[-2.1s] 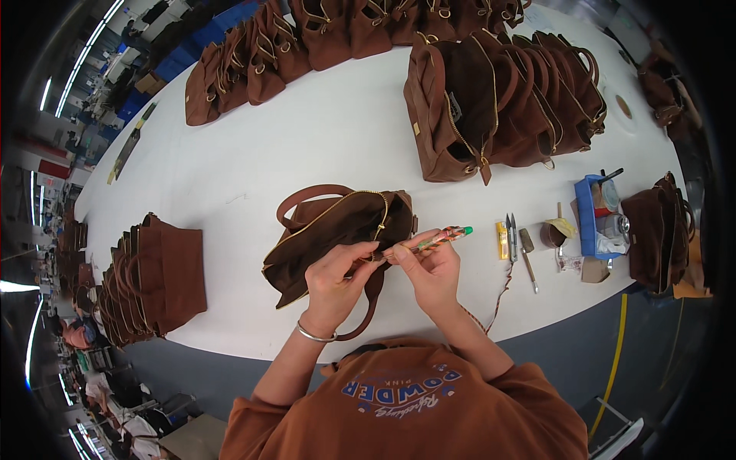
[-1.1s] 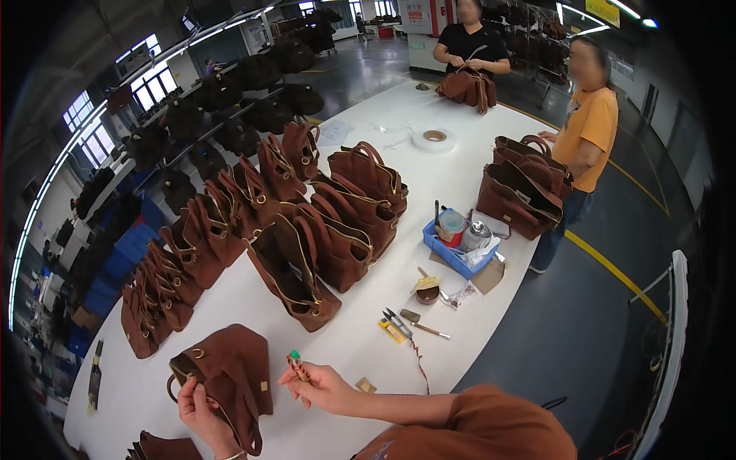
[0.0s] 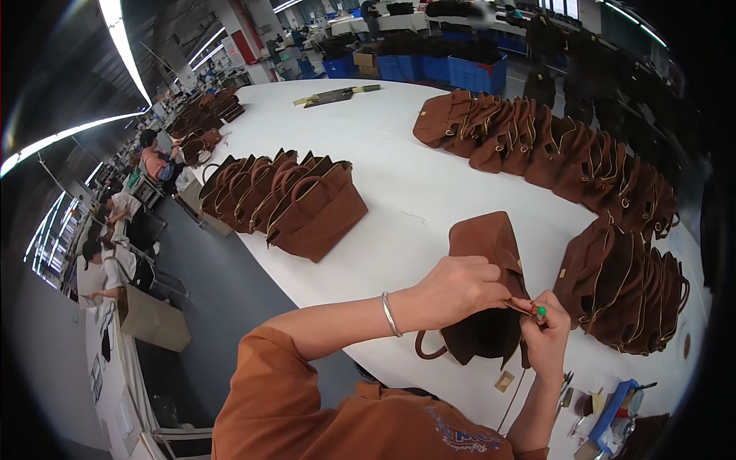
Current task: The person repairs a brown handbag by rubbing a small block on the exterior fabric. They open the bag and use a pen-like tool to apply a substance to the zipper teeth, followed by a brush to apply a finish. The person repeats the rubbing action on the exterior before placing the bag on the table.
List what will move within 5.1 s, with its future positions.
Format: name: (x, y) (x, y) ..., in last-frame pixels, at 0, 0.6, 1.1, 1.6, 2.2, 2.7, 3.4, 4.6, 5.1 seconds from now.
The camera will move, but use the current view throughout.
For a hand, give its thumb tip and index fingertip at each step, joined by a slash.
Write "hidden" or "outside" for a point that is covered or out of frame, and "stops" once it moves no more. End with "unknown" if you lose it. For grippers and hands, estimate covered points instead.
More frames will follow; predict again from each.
brown handbag: (485, 282) (487, 300) (502, 298) (506, 296) (502, 296) (504, 298) (513, 309) (516, 312) (520, 314)
green-capped corded pen tool: (538, 313) (553, 324) (553, 331) (558, 329) (556, 333) (555, 328) (610, 401) (515, 331) (531, 326)
left hand: (498, 305)/(504, 295) (519, 314)/(513, 317) (522, 310)/(525, 312) (518, 324)/(528, 308) (513, 334)/(521, 330) (514, 330)/(522, 323) (515, 297)/(506, 294) (523, 312)/(536, 299) (531, 286)/(537, 283)
right hand: (525, 320)/(518, 298) (519, 339)/(523, 332) (523, 337)/(525, 329) (528, 334)/(528, 327) (524, 338)/(524, 330) (524, 334)/(526, 324) (606, 379)/(599, 381) (517, 331)/(530, 323) (542, 317)/(556, 300)

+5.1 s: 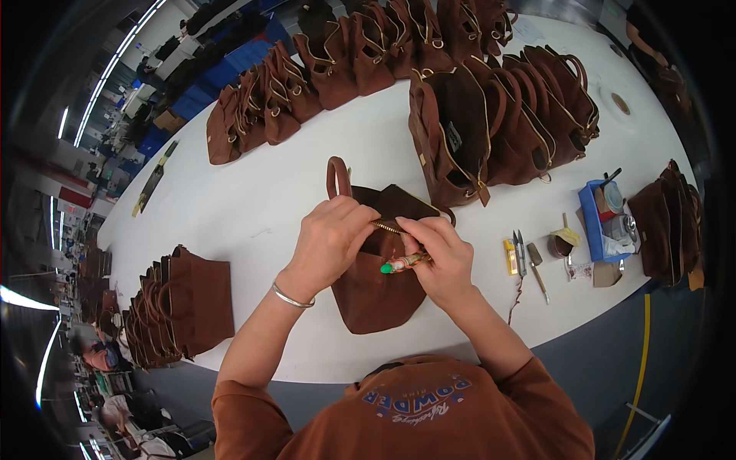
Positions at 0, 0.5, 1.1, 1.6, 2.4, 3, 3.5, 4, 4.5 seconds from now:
brown handbag: (379, 264) (376, 286) (370, 289) (366, 299) (369, 298) (375, 293) (381, 288) (386, 285) (392, 288)
green-capped corded pen tool: (403, 264) (363, 279) (348, 305) (371, 297) (459, 270) (461, 263) (468, 252) stops
left hand: (369, 227)/(371, 220) (340, 254)/(339, 246) (335, 269)/(336, 259) (348, 271)/(343, 266) (352, 277)/(346, 274) (347, 283)/(345, 283) (352, 290)/(348, 287) (353, 289)/(349, 286) (345, 285)/(342, 284)
right hand: (410, 242)/(404, 221) (380, 264)/(363, 245) (365, 282)/(347, 266) (379, 281)/(358, 272) (440, 261)/(440, 253) (468, 274)/(467, 263) (474, 269)/(475, 249) outside outside

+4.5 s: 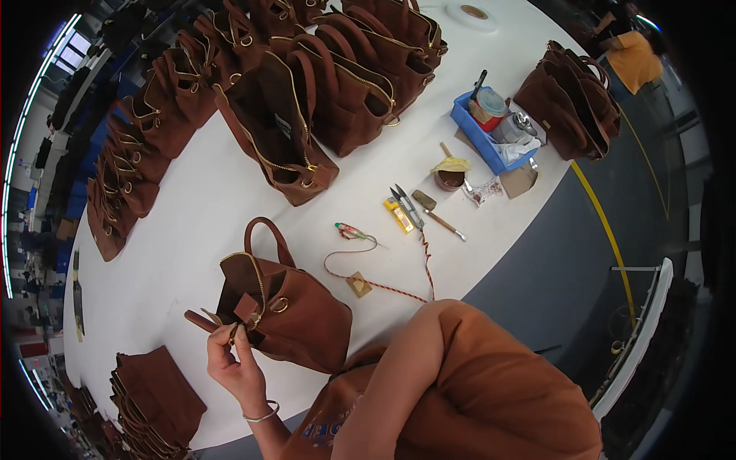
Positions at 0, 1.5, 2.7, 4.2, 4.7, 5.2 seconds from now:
brown handbag: (285, 310) (285, 310) (274, 310) (266, 309) stops
wooden-handled brush: (446, 225) (439, 220) (537, 115) (291, 302) (290, 308) (282, 314)
left hand: (240, 330)/(238, 330) (241, 327)/(239, 321) (255, 327)/(248, 321) (267, 327)/(258, 319) stops
right hand: outside (453, 232)/(451, 220) (532, 108)/(534, 112) (266, 315)/(270, 314) (261, 321)/(267, 320) (256, 323)/(264, 323)

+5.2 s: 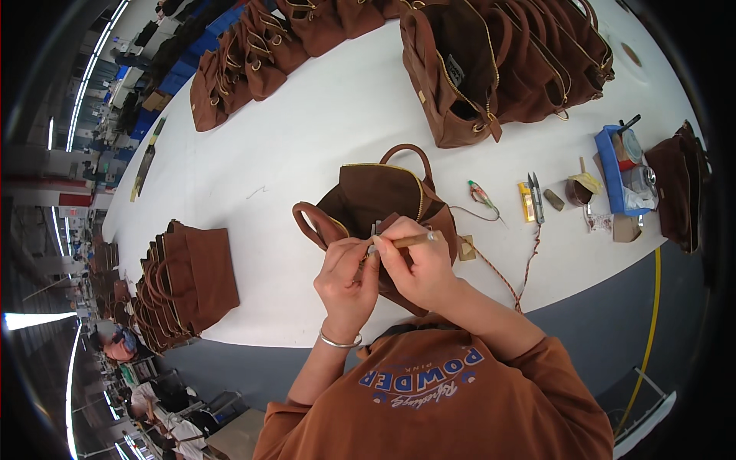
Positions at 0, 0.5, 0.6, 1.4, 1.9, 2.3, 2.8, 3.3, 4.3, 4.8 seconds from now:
brown handbag: (385, 227) (386, 227) (385, 227) (379, 244) (370, 261) (322, 298) (284, 302) (298, 297) (298, 286) (296, 291)
wooden-handled brush: (408, 240) (415, 222) (419, 228) hidden hidden (446, 240) stops
left hand: (375, 252)/(372, 242) (375, 254)/(371, 246) (373, 252)/(369, 244) (359, 263)/(353, 254) (346, 287)/(338, 280) (275, 266)/(281, 258) (252, 246)/(259, 232) (258, 302)/(252, 285) (285, 261)/(283, 261) (279, 273)/(273, 259)
right hand: (378, 239)/(385, 241) (389, 223)/(394, 228) (387, 232)/(394, 235) (482, 198)/(492, 199) (359, 266)/(379, 249) (281, 224)/(284, 219) (223, 259)/(219, 239) (290, 260)/(279, 244) (298, 259)/(297, 255) (298, 266)/(293, 261)

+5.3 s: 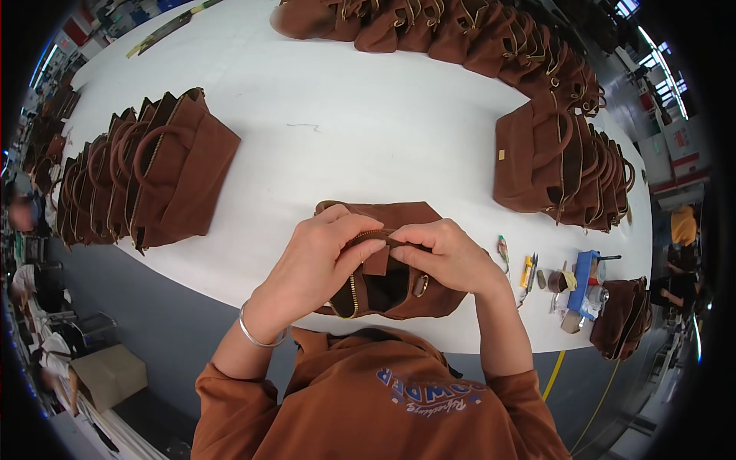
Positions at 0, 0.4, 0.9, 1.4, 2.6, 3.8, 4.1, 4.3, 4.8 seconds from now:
brown handbag: (389, 260) (388, 259) (395, 257) (395, 256) (480, 123) (488, 123) (485, 125) (481, 121) (493, 125)
left hand: (372, 245)/(376, 225) (370, 249)/(365, 240) (375, 260)/(362, 275) (396, 276)/(385, 284) (495, 192)/(512, 190) (491, 178)/(492, 158) (496, 185)/(496, 140) (495, 184)/(494, 136) (471, 200)/(464, 167)
right hand: (400, 253)/(393, 248) (391, 262)/(387, 257) (399, 272)/(394, 268) (408, 271)/(403, 262) (503, 179)/(512, 170) (522, 164)/(515, 157) (506, 160)/(501, 170) (498, 158)/(493, 177) (534, 157)/(530, 157)

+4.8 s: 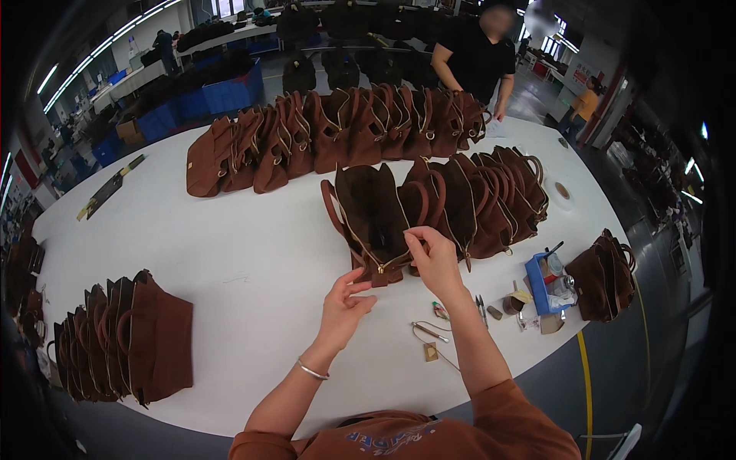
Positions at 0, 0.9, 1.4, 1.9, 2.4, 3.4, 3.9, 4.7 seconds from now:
brown handbag: (161, 339) (161, 339) (172, 337) (298, 335) (312, 334) (290, 343) (304, 347) (289, 351)
left hand: (374, 298)/(360, 272) (134, 336)/(114, 338) (181, 335)/(175, 349) (310, 362)/(299, 362) (297, 366)/(290, 367) (238, 310)/(245, 302) (278, 317)/(277, 307) (335, 338)/(318, 331)
right hand: (409, 236)/(409, 235) (383, 441)/(371, 450) (316, 374)/(302, 367) (350, 328)/(344, 314) (352, 298)/(349, 290) (358, 318)/(353, 314) (429, 338)/(428, 334) (476, 316)/(482, 309)

